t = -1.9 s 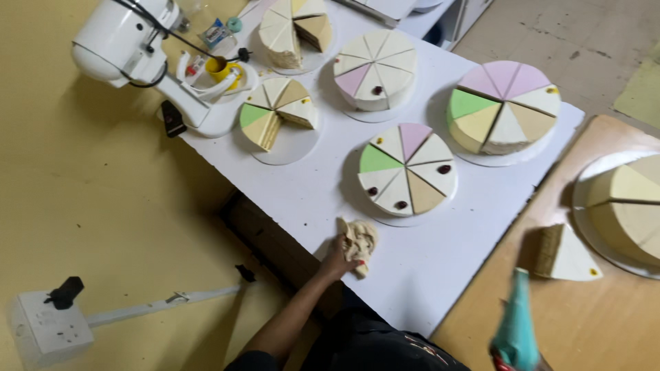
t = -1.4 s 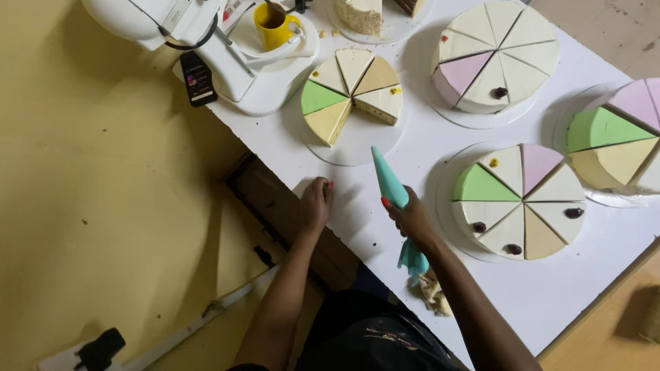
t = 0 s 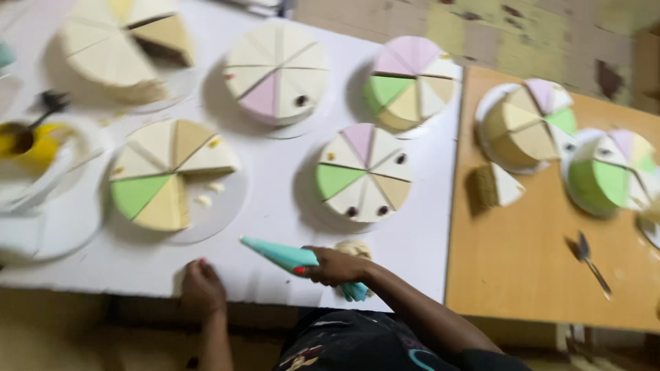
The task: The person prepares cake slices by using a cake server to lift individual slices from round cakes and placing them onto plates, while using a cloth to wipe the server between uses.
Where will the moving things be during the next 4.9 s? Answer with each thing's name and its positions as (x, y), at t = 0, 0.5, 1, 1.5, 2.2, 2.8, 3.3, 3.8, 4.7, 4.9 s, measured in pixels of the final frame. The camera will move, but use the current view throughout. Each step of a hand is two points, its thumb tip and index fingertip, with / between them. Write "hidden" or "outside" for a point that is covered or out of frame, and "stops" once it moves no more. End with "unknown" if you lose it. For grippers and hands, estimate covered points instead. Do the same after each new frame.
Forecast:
teal piping bag: (297, 260) (600, 271) (656, 261) (644, 272) stops
metal cake server: (588, 257) (588, 257) (588, 257) (583, 255) (547, 189) (544, 182) (566, 213) (479, 220) (266, 238) (254, 238)
tan-frosted chocolate cake slice: (536, 142) (536, 142) (536, 142) (536, 142) (536, 142) (540, 151) (558, 184) (468, 198) (235, 232) (225, 229)
right hand: (303, 270)/(298, 259) (585, 274)/(596, 269) (638, 265)/outside (583, 276)/(582, 276) (544, 208)/(531, 200) (542, 201)/(530, 191) (565, 232)/(553, 224) unknown

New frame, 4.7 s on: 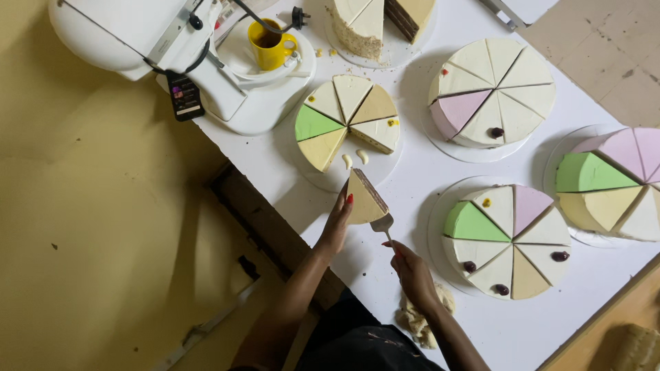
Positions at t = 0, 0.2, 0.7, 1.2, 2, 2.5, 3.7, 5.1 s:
metal cake server: (384, 225) (373, 218) (383, 218) (458, 258) outside outside outside outside
tan-frosted chocolate cake slice: (364, 201) (357, 191) (365, 188) (464, 229) outside outside outside outside
left hand: (348, 198)/(352, 178) (349, 188)/(349, 165) (343, 185)/(353, 169) (423, 228)/(435, 200) outside outside outside outside
right hand: (395, 254)/(384, 247) (385, 245)/(372, 238) (394, 255)/(386, 238) (474, 314)/(476, 283) outside outside outside outside

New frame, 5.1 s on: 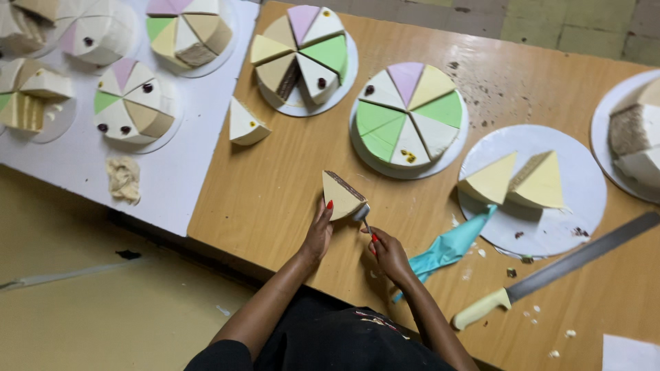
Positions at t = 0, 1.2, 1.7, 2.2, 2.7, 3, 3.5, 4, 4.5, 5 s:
metal cake server: (362, 213) (315, 235) (204, 201) (141, 189) (131, 181) (134, 187) (141, 188) (177, 185) (164, 165) (140, 152)
beige wiping cloth: (124, 178) (124, 178) (128, 175) (144, 201) (126, 189) (112, 188) (111, 171) (114, 168) (74, 151) (86, 151)
tan-frosted chocolate cake slice: (341, 196) (309, 143) stops
left hand: (334, 203)/(325, 191) (224, 183)/(248, 178) (148, 183)/(134, 179) (119, 195)/(129, 194) (116, 187)/(107, 180) (98, 181)/(100, 182) (121, 193)/(114, 176) (110, 180)/(103, 163) (101, 150)/(91, 131) (105, 159)/(101, 140)
right hand: (376, 244)/(363, 232) (325, 261)/(321, 255) (223, 215)/(217, 219) (156, 203)/(155, 203) (143, 194)/(142, 197) (147, 195)/(147, 199) (148, 190)/(152, 194) (185, 202)/(182, 203) (167, 186)/(164, 183) (138, 170)/(138, 164)

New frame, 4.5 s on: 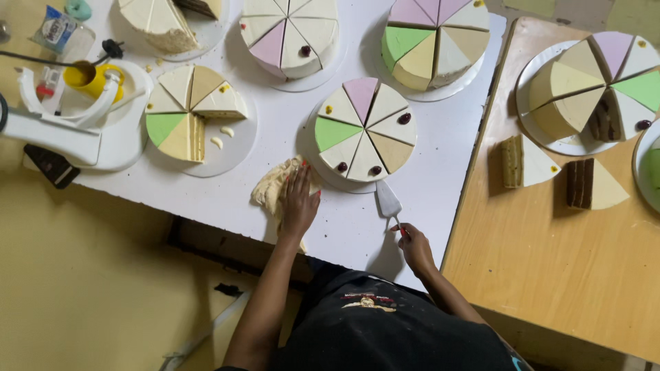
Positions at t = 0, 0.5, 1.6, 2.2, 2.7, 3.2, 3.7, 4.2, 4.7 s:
metal cake server: (391, 207) (363, 192) (266, 170) (266, 159) (256, 147) stops
beige wiping cloth: (278, 192) (277, 189) (285, 203) stops
white cake slice with cherry: (368, 160) (367, 163) (220, 161) (215, 138) (203, 121) (203, 121) (221, 125) stops
left hand: (319, 191)/(310, 168) (314, 200)/(308, 177) (199, 172)/(220, 153) (193, 142)/(199, 135) (190, 128)/(188, 126) (190, 129)/(188, 128) (221, 164)/(225, 158) (249, 162)/(244, 153) (246, 160)/(232, 147)
right hand: (405, 234)/(393, 228) (368, 215)/(360, 207) (286, 201)/(279, 185) (286, 177)/(276, 175) (277, 160)/(267, 158) stops

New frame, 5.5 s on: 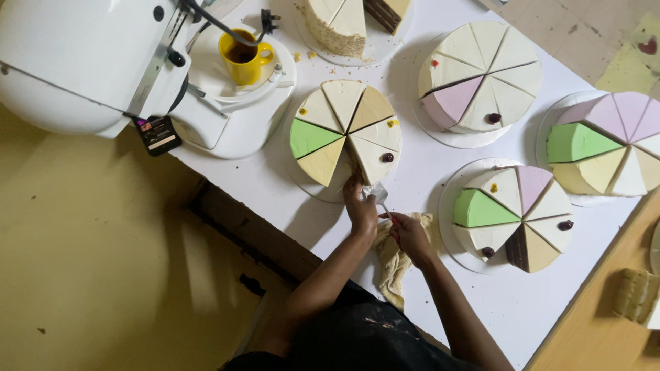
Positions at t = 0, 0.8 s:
metal cake server: (378, 195) (444, 282)
left hand: (374, 198)/(363, 177) (399, 275)/(401, 248)
right hand: (395, 223)/(385, 216) (458, 320)/(443, 318)

